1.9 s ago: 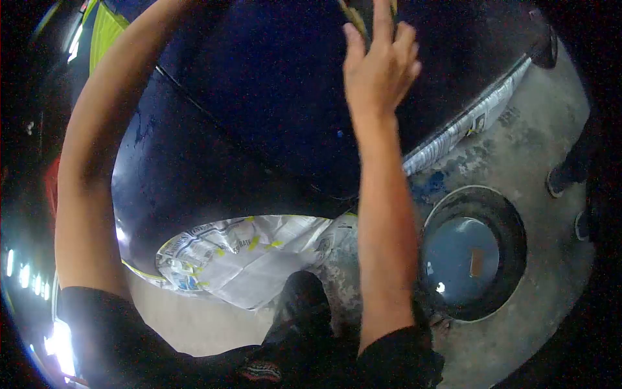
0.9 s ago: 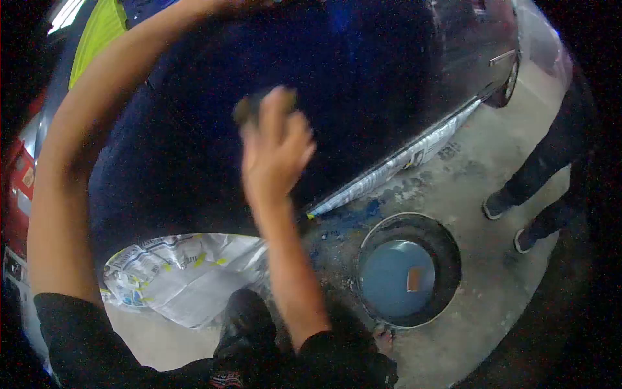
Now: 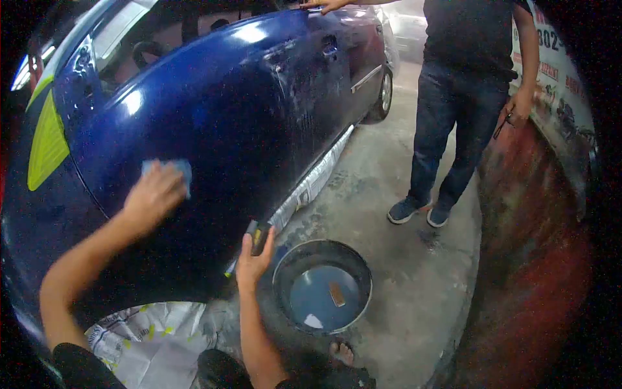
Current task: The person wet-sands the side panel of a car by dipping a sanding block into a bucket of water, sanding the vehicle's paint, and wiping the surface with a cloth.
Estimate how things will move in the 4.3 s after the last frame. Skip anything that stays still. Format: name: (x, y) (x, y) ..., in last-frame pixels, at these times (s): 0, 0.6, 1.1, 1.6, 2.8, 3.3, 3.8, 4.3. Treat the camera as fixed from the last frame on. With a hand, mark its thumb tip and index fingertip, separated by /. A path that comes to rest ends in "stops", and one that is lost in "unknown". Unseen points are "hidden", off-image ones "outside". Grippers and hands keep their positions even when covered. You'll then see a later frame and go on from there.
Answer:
sanding block wrapped in dark sandpaper: (259, 236) (313, 227) (325, 222) (305, 222) (183, 243) (200, 220) (218, 198) (238, 188)
blue cloth: (171, 176) (282, 269) (343, 298) (285, 262) hidden hidden (174, 103) (179, 96)
left hand: (170, 200)/(180, 189) (276, 276)/(279, 265) (313, 260)/(316, 240) (284, 279)/(286, 271) (179, 102)/(185, 92) unknown
right hand: (247, 235)/(273, 226) (304, 227)/(326, 217) (319, 223)/(339, 209) (294, 225)/(319, 219) (177, 245)/(191, 228) unknown

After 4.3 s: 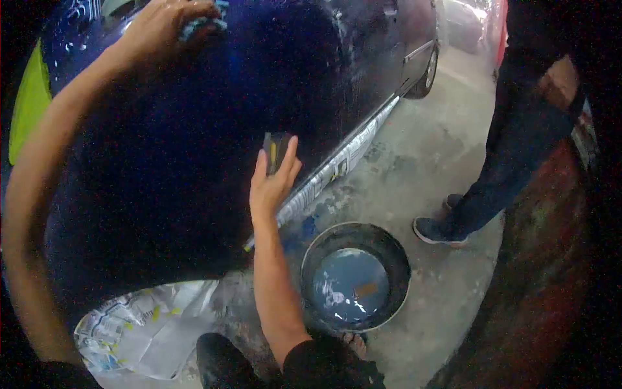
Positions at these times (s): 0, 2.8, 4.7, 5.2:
sanding block wrapped in dark sandpaper: (277, 152) (223, 185) hidden hidden
right hand: (257, 157)/(292, 143) (196, 218)/(217, 196) unknown

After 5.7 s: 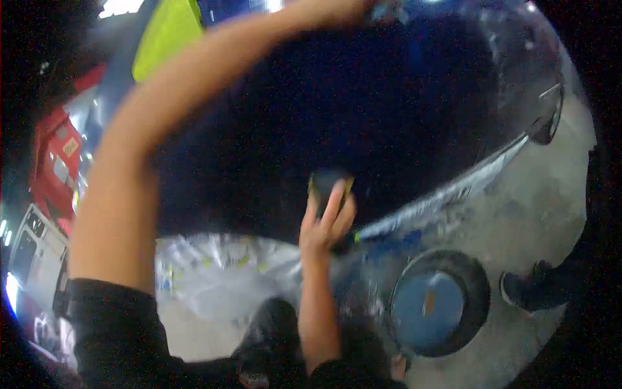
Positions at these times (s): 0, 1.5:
sanding block wrapped in dark sandpaper: (329, 187) (345, 190)
left hand: outside (390, 18)/(403, 9)
right hand: (315, 193)/(344, 181) (328, 194)/(358, 183)

